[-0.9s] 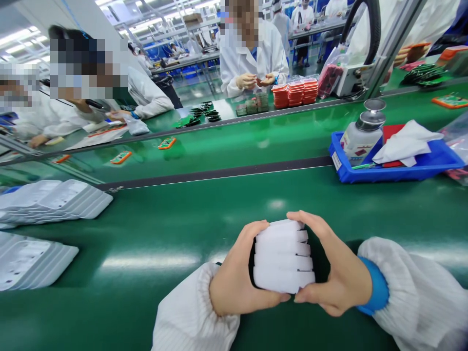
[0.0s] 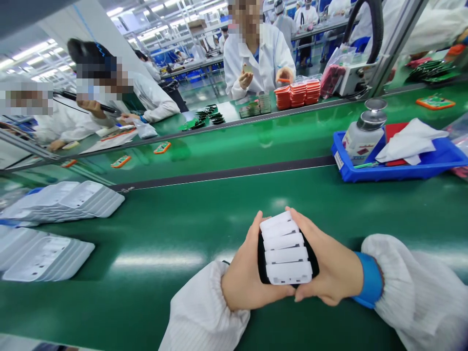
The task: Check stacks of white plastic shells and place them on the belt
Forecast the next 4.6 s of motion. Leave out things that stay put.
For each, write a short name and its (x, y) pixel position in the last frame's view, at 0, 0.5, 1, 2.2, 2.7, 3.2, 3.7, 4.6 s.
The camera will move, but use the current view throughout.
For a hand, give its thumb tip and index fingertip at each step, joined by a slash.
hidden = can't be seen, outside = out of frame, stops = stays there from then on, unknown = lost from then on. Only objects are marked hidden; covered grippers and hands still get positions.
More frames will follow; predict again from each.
stack of white plastic shells: (285, 250) (286, 250) (288, 250) (294, 226) (298, 225) (296, 226) (296, 228) (247, 230)
left hand: (293, 296)/(260, 213) (292, 295)/(264, 216) (288, 289)/(262, 215) (274, 225)/(303, 223) (271, 221)/(307, 225) (267, 220)/(307, 225) (264, 221)/(312, 232) (251, 248)/(234, 203)
right hand: (295, 301)/(293, 210) (302, 279)/(297, 211) (297, 291)/(288, 213) (308, 247)/(298, 195) (302, 237)/(304, 189) (298, 242)/(306, 191) (297, 245)/(307, 192) (289, 264)/(278, 244)

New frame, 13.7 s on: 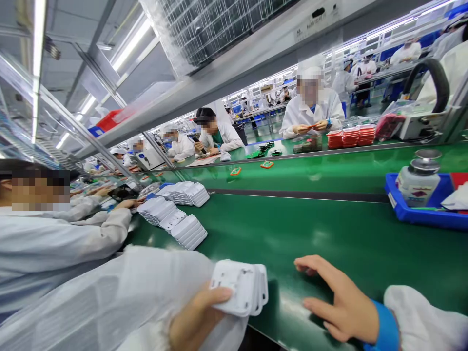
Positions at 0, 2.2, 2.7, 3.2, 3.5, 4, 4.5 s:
stack of white plastic shells: (239, 288) (298, 253) (298, 248) (303, 249) (305, 245) (314, 234) (315, 233)
right hand: (314, 298)/(298, 266) (300, 276)/(297, 227) (307, 276)/(302, 221) (312, 276)/(303, 222) (314, 272)/(307, 220) (321, 263)/(321, 211) (328, 257)/(323, 206)

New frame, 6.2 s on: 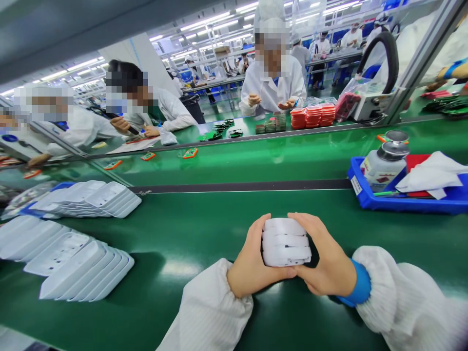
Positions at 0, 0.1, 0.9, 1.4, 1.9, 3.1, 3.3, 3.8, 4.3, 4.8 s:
stack of white plastic shells: (285, 242) (286, 243) (281, 242) (280, 245) (278, 252) (281, 253) (280, 254) (279, 253) (279, 244) (280, 253)
left hand: (296, 275)/(269, 216) (296, 278)/(273, 217) (293, 273)/(264, 212) (263, 236)/(264, 218) (264, 234)/(268, 228) (261, 224)/(270, 241) (256, 221)/(267, 241) (257, 222)/(268, 238) (249, 227)/(259, 214) (266, 240)/(270, 224)
right hand: (298, 256)/(292, 216) (296, 259)/(291, 218) (298, 267)/(289, 209) (294, 264)/(287, 214) (298, 265)/(284, 223) (289, 281)/(286, 217) (289, 281)/(285, 217) (288, 278)/(287, 214) (291, 254)/(279, 223) (297, 254)/(287, 214)

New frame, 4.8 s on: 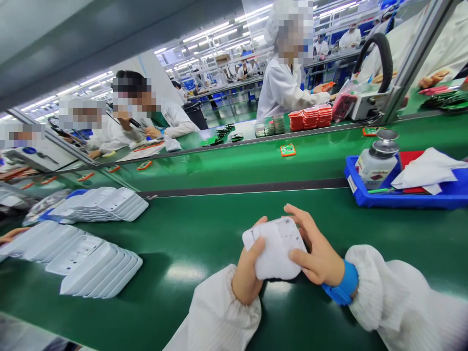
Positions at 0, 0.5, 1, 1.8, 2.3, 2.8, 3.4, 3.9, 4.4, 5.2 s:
stack of white plastic shells: (276, 249) (278, 252) (283, 249) (278, 249) (283, 249) (280, 249) (285, 243) (273, 251) (284, 269) (260, 252)
left hand: (262, 236)/(267, 223) (263, 232)/(288, 231) (266, 232)/(290, 230) (268, 237)/(278, 229) (267, 231)/(287, 227) (263, 229)/(284, 226) (260, 228)/(288, 228) (274, 248)/(257, 221) (294, 287)/(253, 235) (267, 278)/(251, 218)
right hand: (290, 248)/(282, 212) (300, 224)/(285, 210) (285, 267)/(279, 218) (284, 270)/(278, 220) (286, 253)/(285, 219) (282, 274)/(282, 215) (289, 261)/(288, 209) (287, 263)/(277, 220) (295, 274)/(277, 226) (285, 266)/(269, 243)

